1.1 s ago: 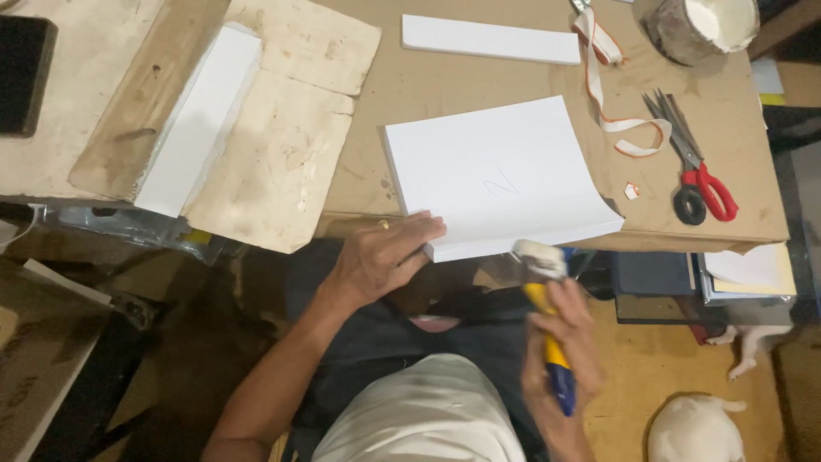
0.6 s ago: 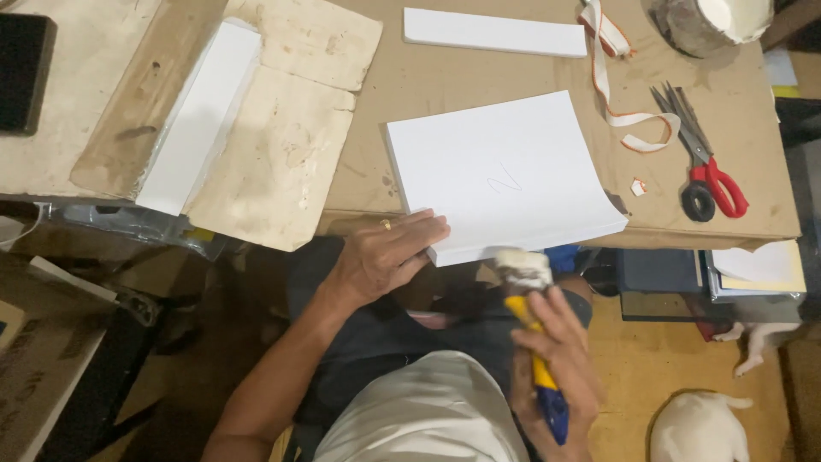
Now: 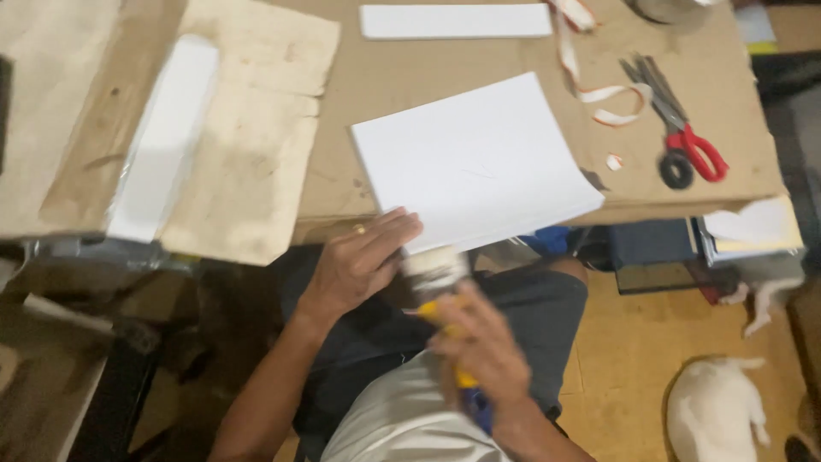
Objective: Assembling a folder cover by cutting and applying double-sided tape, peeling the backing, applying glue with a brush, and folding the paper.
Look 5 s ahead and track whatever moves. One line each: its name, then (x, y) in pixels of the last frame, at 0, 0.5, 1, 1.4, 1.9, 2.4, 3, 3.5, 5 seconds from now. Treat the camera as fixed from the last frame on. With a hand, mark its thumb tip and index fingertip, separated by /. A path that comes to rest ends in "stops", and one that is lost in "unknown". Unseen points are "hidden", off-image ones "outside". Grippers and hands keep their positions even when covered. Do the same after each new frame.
yellow and blue glue brush: (452, 331) (512, 321) (639, 265) (574, 279) (549, 317) (442, 352) (671, 198) (716, 251) (694, 326)
white paper stack with pencil mark: (472, 167) (470, 173) (472, 170) (469, 168) (469, 166) (466, 172) (462, 169) (459, 167) (468, 188)
left hand: (390, 245)/(418, 227) (376, 238)/(400, 218) (398, 241)/(403, 222) (394, 239)/(397, 211) (381, 241)/(401, 220) (394, 247)/(403, 225) (379, 232)/(382, 208) (377, 232)/(378, 208) (411, 248)/(425, 246)
right hand: (462, 341)/(472, 296) (490, 337)/(491, 333) (632, 262)/(620, 267) (553, 304)/(557, 288) (536, 326)/(533, 310) (437, 364)/(429, 334) (697, 189)/(694, 176) (745, 255)/(743, 242) (710, 329)/(737, 344)

